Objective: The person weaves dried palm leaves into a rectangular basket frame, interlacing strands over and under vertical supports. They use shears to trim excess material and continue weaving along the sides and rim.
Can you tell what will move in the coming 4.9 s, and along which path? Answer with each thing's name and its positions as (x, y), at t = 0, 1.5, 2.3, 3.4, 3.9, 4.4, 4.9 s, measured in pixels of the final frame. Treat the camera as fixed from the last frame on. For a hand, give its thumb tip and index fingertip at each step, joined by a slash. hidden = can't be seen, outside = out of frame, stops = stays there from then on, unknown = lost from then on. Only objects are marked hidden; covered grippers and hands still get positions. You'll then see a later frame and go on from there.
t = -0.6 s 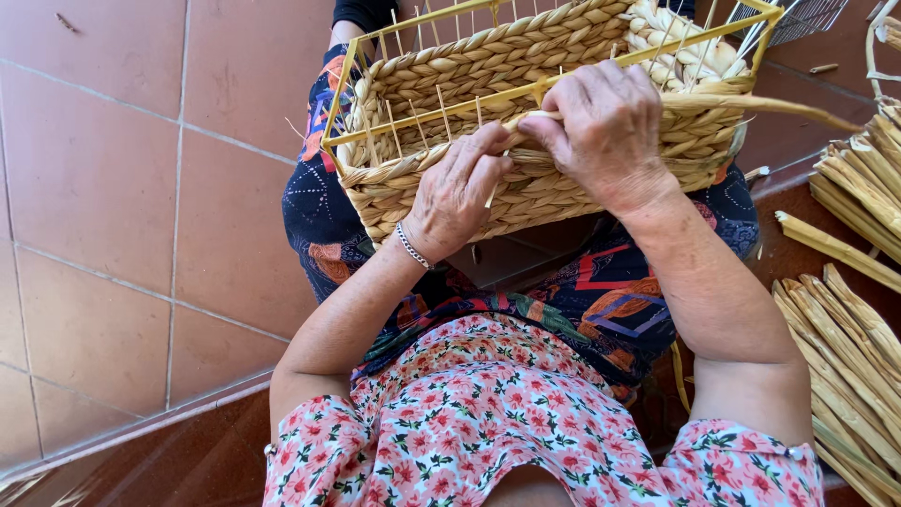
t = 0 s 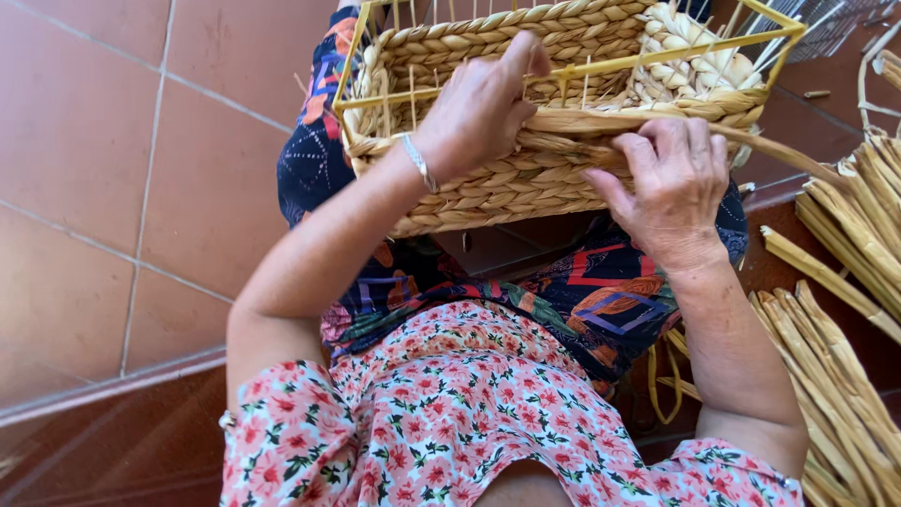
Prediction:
rectangular woven basket with yellow frame: (549, 115) (558, 120) (553, 130) (550, 144) stops
pale dried palm leaf strand: (655, 121) (458, 110) (486, 101) (541, 71) (579, 75) (667, 86) (682, 49)
tan tapered palm leaf strand: (584, 149) (679, 168) (680, 171) (677, 176) (664, 188) (687, 186) (706, 210)
left hand: (534, 99)/(539, 64) (439, 98)/(431, 59) (474, 71)/(471, 84) (528, 127)/(550, 133) (534, 137)/(517, 142) (546, 146)/(562, 135) (564, 113)/(591, 112)
right hand: (590, 174)/(624, 149) (533, 168)/(539, 156) (540, 192)/(555, 174) (518, 179)/(532, 165) (523, 199)/(508, 173) (531, 192)/(537, 174) (579, 164)/(591, 148)

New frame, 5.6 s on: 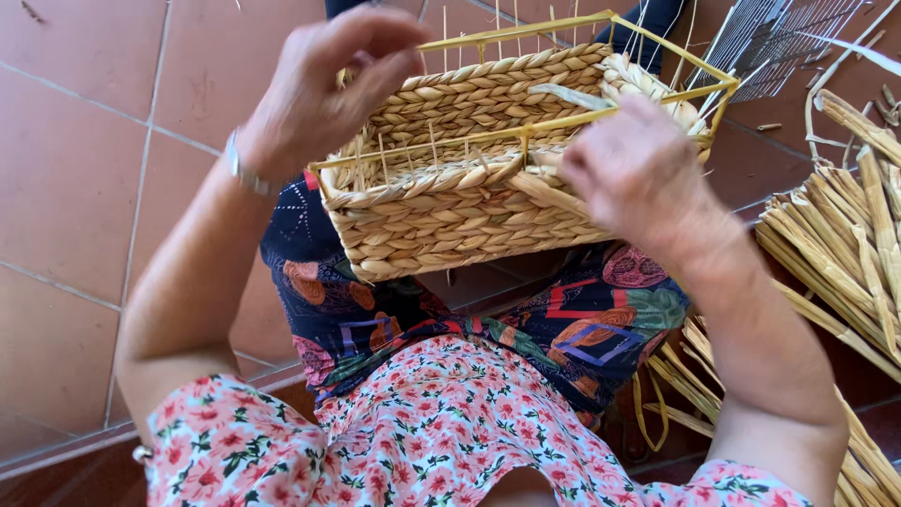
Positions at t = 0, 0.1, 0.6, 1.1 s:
rectangular woven basket with yellow frame: (514, 158) (518, 156) (517, 141) (493, 121)
pale dried palm leaf strand: (591, 103) (564, 113) (588, 136) (580, 158)
left hand: (408, 68)/(416, 39) (362, 121)/(361, 96) (343, 121)/(341, 120) (327, 89)/(308, 65)
right hand: (562, 164)/(574, 163) (555, 103)/(565, 102) (600, 142)/(628, 158) (608, 169)/(629, 182)

